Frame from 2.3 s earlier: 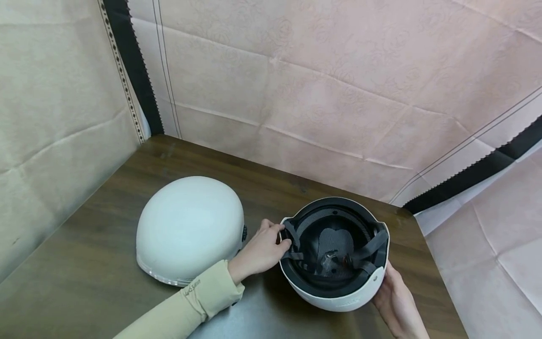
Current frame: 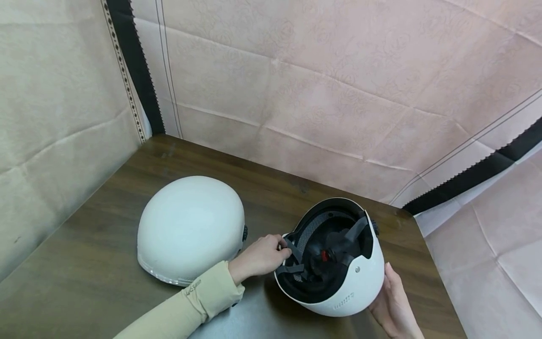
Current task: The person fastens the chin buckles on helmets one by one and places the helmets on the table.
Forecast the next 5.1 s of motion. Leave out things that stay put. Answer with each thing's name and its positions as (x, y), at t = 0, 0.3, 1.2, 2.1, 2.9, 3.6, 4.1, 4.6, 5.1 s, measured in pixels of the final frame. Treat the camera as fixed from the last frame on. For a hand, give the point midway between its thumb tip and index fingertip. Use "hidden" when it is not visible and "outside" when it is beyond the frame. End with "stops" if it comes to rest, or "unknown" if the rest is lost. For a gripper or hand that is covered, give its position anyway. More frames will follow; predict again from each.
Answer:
left hand: (287, 252) (288, 254) (305, 244) (355, 255) (358, 258) (356, 256) (355, 253) (352, 250) (351, 248)

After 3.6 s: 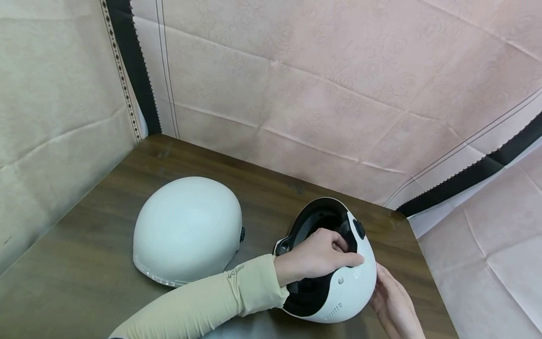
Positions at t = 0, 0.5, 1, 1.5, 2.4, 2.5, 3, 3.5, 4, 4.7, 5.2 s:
left hand: (353, 257) (352, 254) (350, 251) (349, 249) (343, 251) (342, 252) (337, 249) (335, 250) (341, 247) (341, 265) (342, 275)
right hand: (368, 262) (363, 257) (360, 258) (359, 260) stops

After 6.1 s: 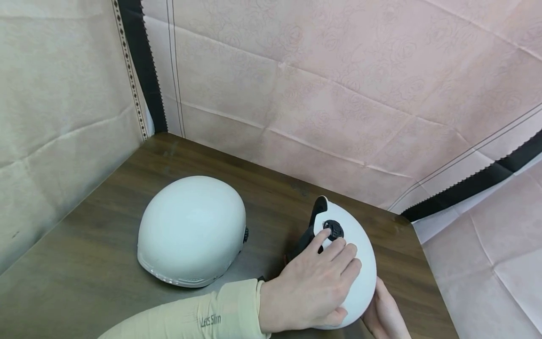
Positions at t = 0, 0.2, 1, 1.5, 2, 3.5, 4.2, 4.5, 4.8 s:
left hand: (343, 284) (344, 282) (341, 282) (342, 283) (341, 284) (335, 283) (333, 281) (331, 279) (331, 277)

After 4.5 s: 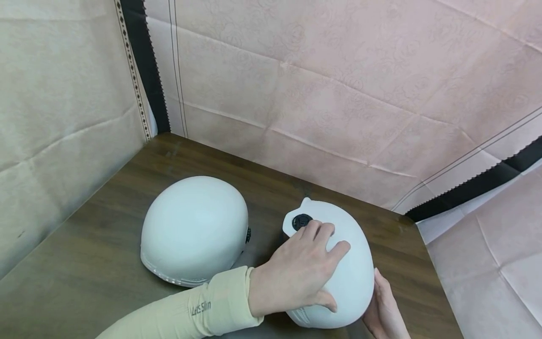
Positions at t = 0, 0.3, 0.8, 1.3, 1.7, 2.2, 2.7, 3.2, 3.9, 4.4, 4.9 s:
white helmet: (327, 264) (326, 263) (326, 262) (326, 263) (326, 262) (326, 262) (324, 261) (319, 260) (314, 261) stops
left hand: (334, 280) (334, 279) (334, 277) (334, 276) (334, 275) (330, 271) (327, 267) (315, 266) (306, 261) (306, 256) (302, 256)

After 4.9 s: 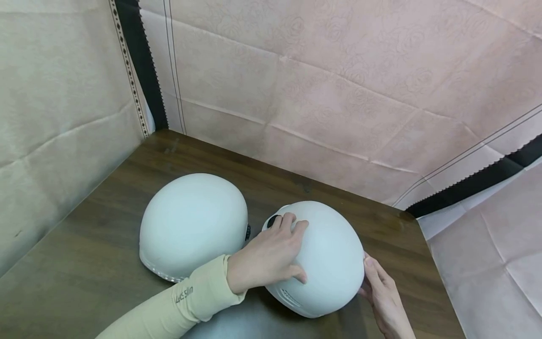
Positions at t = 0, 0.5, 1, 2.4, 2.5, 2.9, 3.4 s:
left hand: (303, 255) (296, 256) (292, 255) (289, 245) stops

